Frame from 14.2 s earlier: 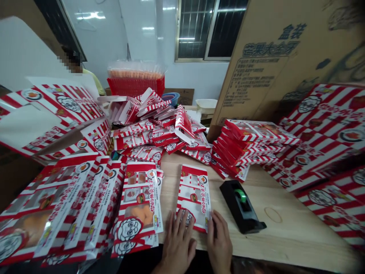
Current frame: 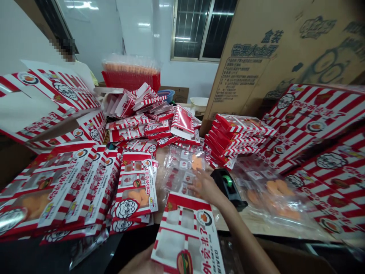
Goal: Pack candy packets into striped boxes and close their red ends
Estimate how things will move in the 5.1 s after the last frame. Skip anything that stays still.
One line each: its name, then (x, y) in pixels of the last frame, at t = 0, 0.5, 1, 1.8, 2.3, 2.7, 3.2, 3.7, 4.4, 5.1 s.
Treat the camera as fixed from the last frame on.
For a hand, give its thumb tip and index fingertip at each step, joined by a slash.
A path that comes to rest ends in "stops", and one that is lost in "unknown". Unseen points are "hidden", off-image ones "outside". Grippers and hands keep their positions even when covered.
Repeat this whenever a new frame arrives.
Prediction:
red-and-white striped window box: hidden (173, 225) (195, 255) (184, 273) outside outside (203, 272) (195, 269) (198, 270) (190, 270)
clear candy packet: (182, 185) (210, 161) (210, 177) (211, 184) (218, 194) (209, 194) (213, 204) (214, 198) (215, 205) (199, 216)
right hand: (188, 186)/(188, 174) (212, 166)/(212, 164) (217, 181)/(212, 176) (216, 195)/(214, 191) (223, 212)/(216, 205) (230, 184)/(230, 166) (228, 181)/(228, 175) (240, 181)/(242, 179) (232, 186)/(228, 180) (214, 205)/(209, 204)

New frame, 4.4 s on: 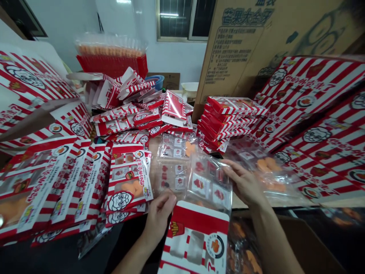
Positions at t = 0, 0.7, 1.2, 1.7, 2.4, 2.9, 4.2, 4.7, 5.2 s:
red-and-white striped window box: (194, 247) (187, 247) (184, 242) (133, 168) (121, 166) stops
red-and-white striped window box: (174, 108) (174, 108) (174, 108) (174, 108) (174, 108) (174, 108) (179, 180) (183, 183) (175, 191)
clear candy packet: (209, 186) (194, 199) hidden hidden hidden hidden hidden hidden hidden
clear candy packet: (173, 177) (173, 177) (173, 177) (173, 177) (173, 177) (181, 182) hidden (224, 229) (235, 180)
left hand: (175, 195)/(172, 210) (171, 199)/(162, 210) (162, 197)/(152, 213) (152, 244)/(152, 248) (174, 198)/(173, 185) (171, 212)/(177, 202) (152, 160)/(160, 167) (183, 176)/(184, 169) (183, 174)/(180, 166)
right hand: (225, 167)/(222, 162) (208, 187)/(204, 186) (208, 235)/(189, 219) (145, 157)/(147, 147) (261, 168)/(257, 163) (178, 132)/(175, 128) (194, 199)/(184, 204) (238, 182)/(205, 180) (236, 179)/(233, 180)

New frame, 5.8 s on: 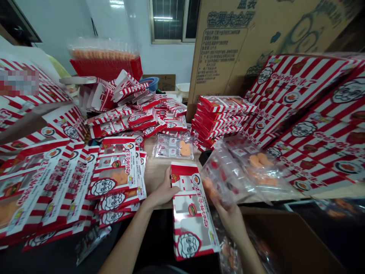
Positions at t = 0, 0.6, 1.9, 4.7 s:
red-and-white striped window box: (192, 211) (183, 235) (189, 243) (116, 175)
clear candy packet: (221, 177) (238, 161) (196, 201) hidden
left hand: (179, 188)/(176, 167) (181, 199)/(179, 197) (176, 201)/(167, 207) unknown
right hand: (214, 195)/(213, 190) (222, 166)/(215, 162) (213, 180)/(209, 181) (181, 147)/(186, 139)

